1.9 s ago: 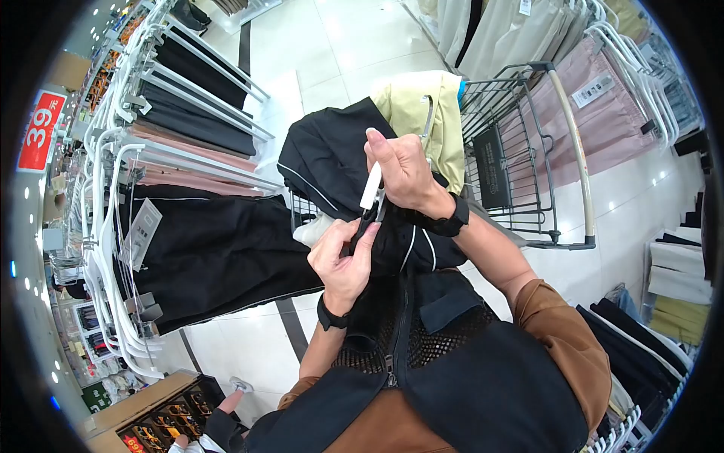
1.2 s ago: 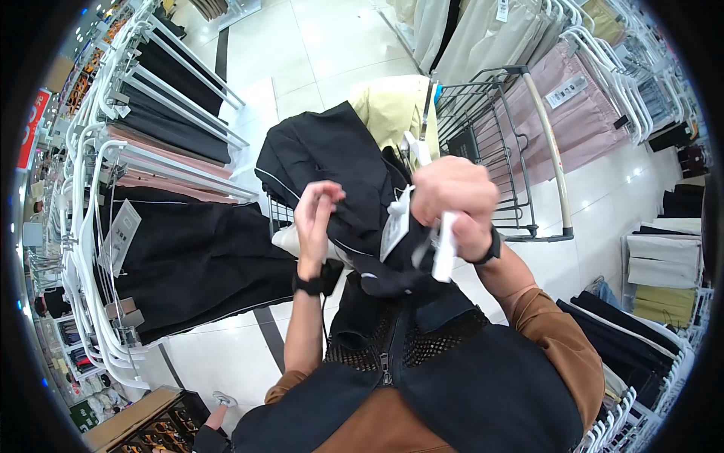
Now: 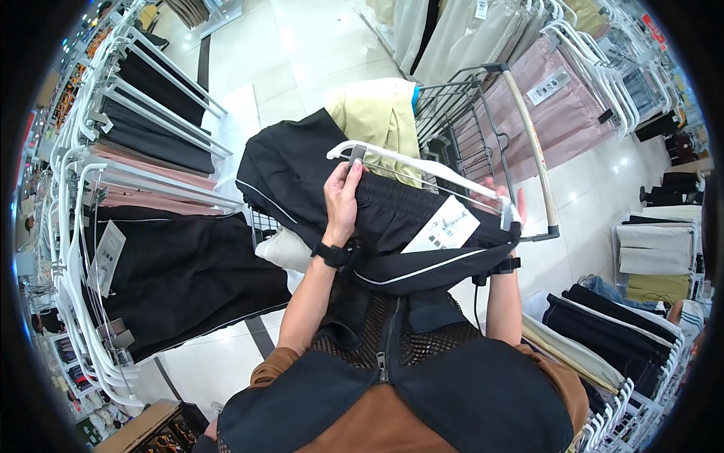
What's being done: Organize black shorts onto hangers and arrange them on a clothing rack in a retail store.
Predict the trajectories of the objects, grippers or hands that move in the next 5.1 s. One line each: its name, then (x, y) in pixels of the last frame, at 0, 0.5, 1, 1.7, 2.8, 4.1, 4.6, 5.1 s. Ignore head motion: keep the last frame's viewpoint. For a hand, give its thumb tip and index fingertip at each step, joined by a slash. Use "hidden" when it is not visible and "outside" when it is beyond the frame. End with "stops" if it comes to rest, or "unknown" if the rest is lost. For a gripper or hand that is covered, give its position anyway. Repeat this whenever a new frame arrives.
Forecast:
black pants with white piping: (416, 236) (377, 264) (360, 280) (338, 317) (308, 404) (193, 382) (162, 359) (183, 309)
white clip hanger: (430, 168) (362, 204) (326, 205) (256, 317) (246, 386) (116, 379) (70, 357) (65, 308)
left hand: (356, 163)/(365, 171) (360, 218)/(351, 210) (342, 256)/(325, 250) (275, 349)/(258, 349) (257, 420)/(242, 416) (142, 425)/(141, 416) (74, 364)/(79, 358) (64, 303)/(70, 293)
right hand: (520, 188)/(503, 198) (383, 174)/(367, 163) (322, 166)/(324, 203) (219, 297)/(268, 308) (221, 432)/(223, 426) (250, 359)/(237, 355) (266, 364)/(259, 360) (286, 350)/(286, 345)

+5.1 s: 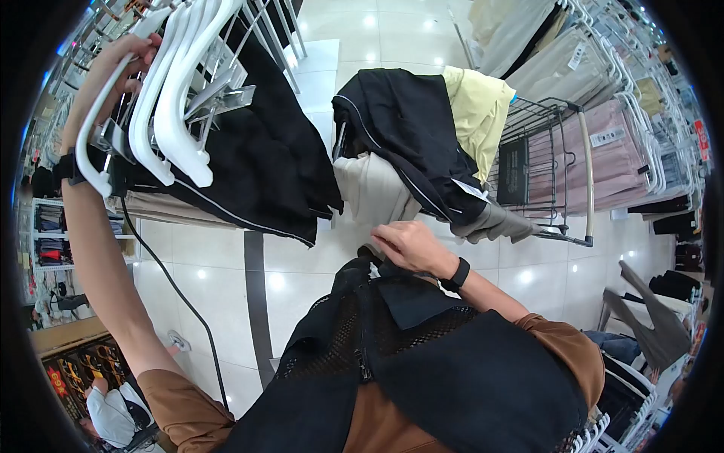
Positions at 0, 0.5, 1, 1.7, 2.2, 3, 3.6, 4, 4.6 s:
black pants with white piping: (243, 176) (256, 169) stops
white clip hanger: (136, 51) (143, 67) hidden hidden hidden hidden hidden hidden hidden
black pants with double white stripes: (405, 130) (405, 130) (414, 136) (433, 160) (388, 198) (467, 291) (537, 343) (526, 357) (295, 293)
left hand: (147, 40)/(159, 43) (151, 53)/(160, 52) (186, 223)/(188, 210) (421, 242)/(440, 219) (367, 286)/(389, 267) (478, 373)/(503, 356) (514, 404)/(523, 393) (494, 411)/(487, 392) (215, 327)/(209, 338)
right hand: (382, 242)/(382, 237) (396, 240)/(398, 236) (481, 201)/(493, 197) (434, 221)/(431, 219) (435, 253)/(442, 221) (490, 319)/(482, 301) (569, 429)/(574, 419) (600, 360)/(607, 329) (272, 252)/(271, 231)

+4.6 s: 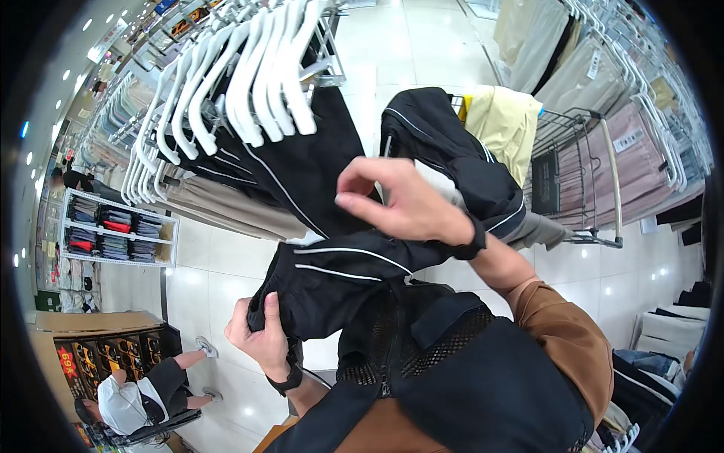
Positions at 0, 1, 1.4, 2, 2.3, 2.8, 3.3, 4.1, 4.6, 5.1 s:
black pants with double white stripes: (351, 272) (362, 238) (353, 253) (346, 265) (340, 265) (376, 274) (435, 282) (535, 298) (525, 304) (521, 297)
white clip hanger: hidden (249, 40) (240, 37) (222, 74) (222, 134) (240, 153) (383, 228) (557, 244) (561, 273) (544, 261)
left hand: (272, 291)/(262, 304) (243, 118)/(242, 108) (227, 102)/(223, 97) (197, 189)/(211, 166) (206, 241)/(215, 212) (214, 197)/(221, 181) (321, 244)/(329, 242) (476, 250)/(490, 244) (507, 269)/(512, 261) (517, 281)/(508, 262)
right hand: (346, 208)/(346, 192) (380, 242)/(387, 224) (373, 260)/(374, 240) (365, 270)/(364, 248) (365, 266)/(363, 245) (401, 283)/(401, 261) (449, 293)/(452, 275) (525, 329)/(546, 294) (539, 289)/(561, 251) (530, 268)/(542, 274)

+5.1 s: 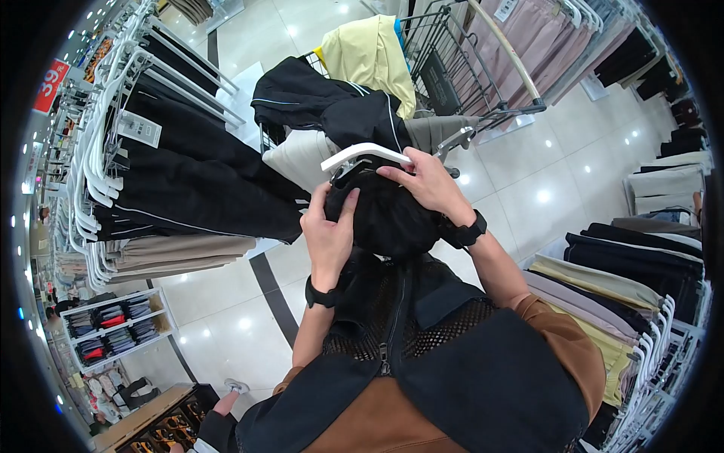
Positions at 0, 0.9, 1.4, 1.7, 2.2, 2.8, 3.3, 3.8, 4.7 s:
black pants with double white stripes: (385, 210) (385, 214) (388, 224) (387, 231) (380, 239) (380, 246) (401, 274) (459, 283) (471, 254)
white clip hanger: (402, 159) (405, 161) (390, 181) (399, 167) (376, 181) (382, 200) (425, 200) (497, 155) (488, 168)
left hand: (357, 195)/(339, 180) (380, 213)/(357, 195) (386, 203)/(370, 199) (387, 216)/(371, 197) (363, 215)/(346, 226) (375, 228)/(354, 228) (336, 209)/(343, 188) (383, 174)/(395, 172) (381, 185)/(392, 193)
right hand: (381, 173)/(413, 173) (393, 165)/(410, 172) (388, 166)/(383, 173) (404, 135)/(389, 176) (368, 138)/(375, 178) (384, 155)/(385, 195) (498, 226)/(447, 237) (642, 338)/(594, 302) (632, 205)/(601, 233)

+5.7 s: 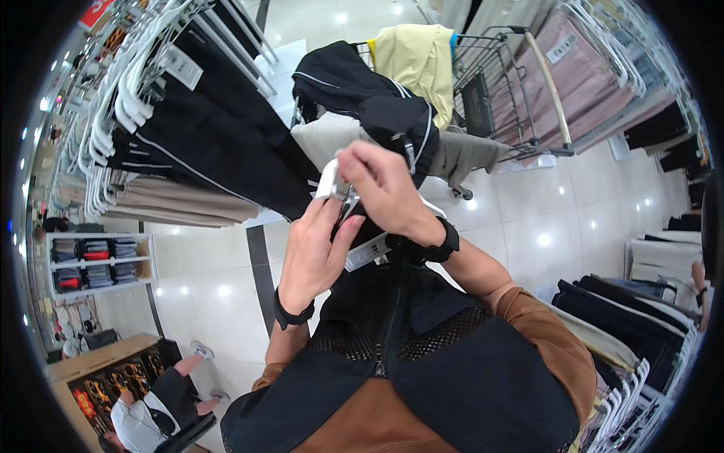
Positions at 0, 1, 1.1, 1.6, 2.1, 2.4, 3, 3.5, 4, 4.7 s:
black pants with double white stripes: (379, 232) (227, 174) (224, 170) (206, 165) (202, 166) (196, 160) (213, 143) (386, 270) (489, 353) (261, 157)
white clip hanger: (356, 176) (249, 101) (244, 108) (225, 112) (215, 120) (210, 118) (266, 140) (484, 162) hidden (325, 157)
left hand: (351, 216)/(343, 212) (211, 169)/(201, 165) (207, 166)/(198, 160) (195, 161)/(185, 155) (196, 156)/(186, 150) (178, 165)/(163, 157) (171, 158)/(165, 151) (360, 256)/(385, 250) (375, 265)/(382, 256) (126, 203)/(125, 201)
right hand: (336, 164)/(339, 181) (236, 67)/(245, 107) (228, 76)/(241, 110) (203, 85)/(217, 110) (195, 100)/(212, 117) (254, 82)/(258, 82) (256, 146)/(277, 143) (509, 238)/(539, 219) unknown

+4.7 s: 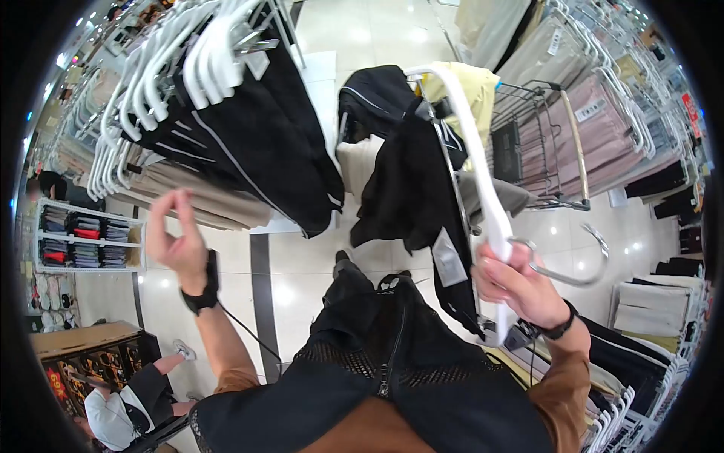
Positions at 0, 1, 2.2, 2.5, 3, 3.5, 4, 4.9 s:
black pants with double white stripes: (413, 193) (289, 158) (253, 146) (248, 143) (255, 156) (241, 163) stops
white clip hanger: (493, 215) (264, 161) (205, 19) (201, 6) (222, 9) (200, 24) stops
black pants with white drawstring: (376, 96) (376, 96) (376, 96) (376, 96) (376, 96) (376, 96) (402, 117) (423, 88)
left hand: (181, 193)/(180, 190) outside (163, 3)/outside outside outside (162, 3)/outside (104, 174)/(108, 172) (420, 126)/(413, 108)
right hand: (486, 267)/(492, 270) (192, 173)/(199, 138) (151, 40)/(148, 34) (160, 22)/(155, 26) (179, 30)/(173, 39) (267, 155)/(259, 134) (456, 152)/(465, 158) (435, 134)/(441, 99)

